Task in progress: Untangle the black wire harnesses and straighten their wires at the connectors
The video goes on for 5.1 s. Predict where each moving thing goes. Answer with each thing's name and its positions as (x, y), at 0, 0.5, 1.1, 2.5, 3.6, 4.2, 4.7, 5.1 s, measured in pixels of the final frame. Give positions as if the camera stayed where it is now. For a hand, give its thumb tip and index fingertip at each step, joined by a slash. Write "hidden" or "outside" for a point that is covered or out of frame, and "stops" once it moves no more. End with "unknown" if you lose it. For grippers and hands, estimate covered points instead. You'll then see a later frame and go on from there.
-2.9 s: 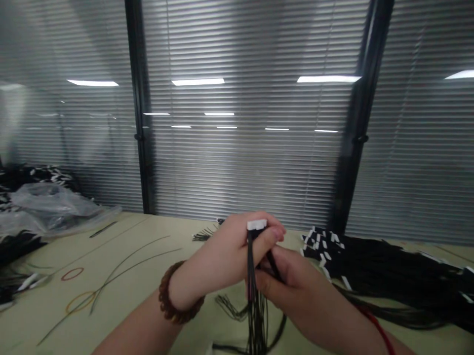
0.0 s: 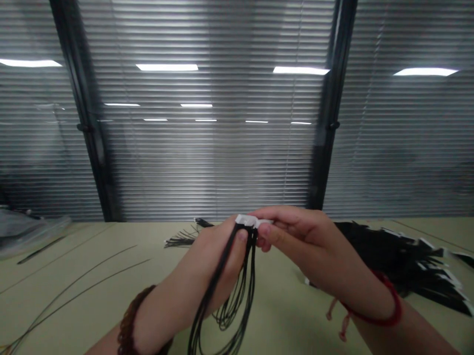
black wire harness with white connectors: (243, 258) (248, 257) (311, 190) (284, 220) (271, 317) (265, 326) (251, 344) (245, 336)
left hand: (249, 232)/(258, 249) (252, 236)/(257, 251) (223, 229)/(225, 240) (318, 307)/(295, 266) unknown
right hand: (256, 230)/(241, 222) (255, 229)/(251, 230) (382, 154)/(399, 171) (301, 167)/(310, 186) (247, 258)/(243, 264) (239, 276)/(234, 283) (233, 315)/(241, 331) (245, 342)/(236, 317)

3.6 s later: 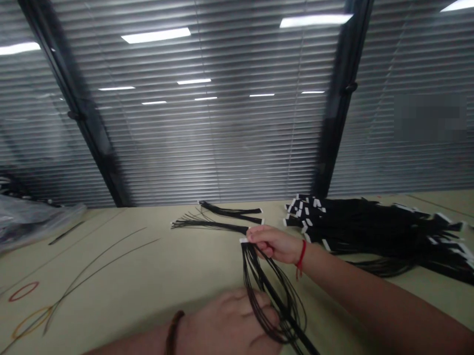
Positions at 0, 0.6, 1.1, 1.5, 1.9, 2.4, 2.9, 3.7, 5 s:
black wire harness with white connectors: (268, 286) (261, 294) (248, 308) (243, 302) (241, 307) (239, 301) (236, 301) (231, 293) (224, 291)
right hand: (246, 235)/(243, 241) (239, 252)/(235, 257) (233, 285)/(241, 297) (241, 307)/(235, 287) (237, 288)/(246, 292) (236, 282)/(238, 285) (242, 267)/(246, 266) (241, 289)/(244, 304) (284, 221)/(283, 225)

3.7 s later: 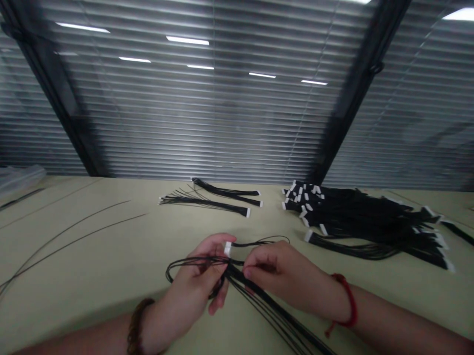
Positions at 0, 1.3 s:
right hand: (247, 270)/(249, 285) (350, 192)/(338, 199)

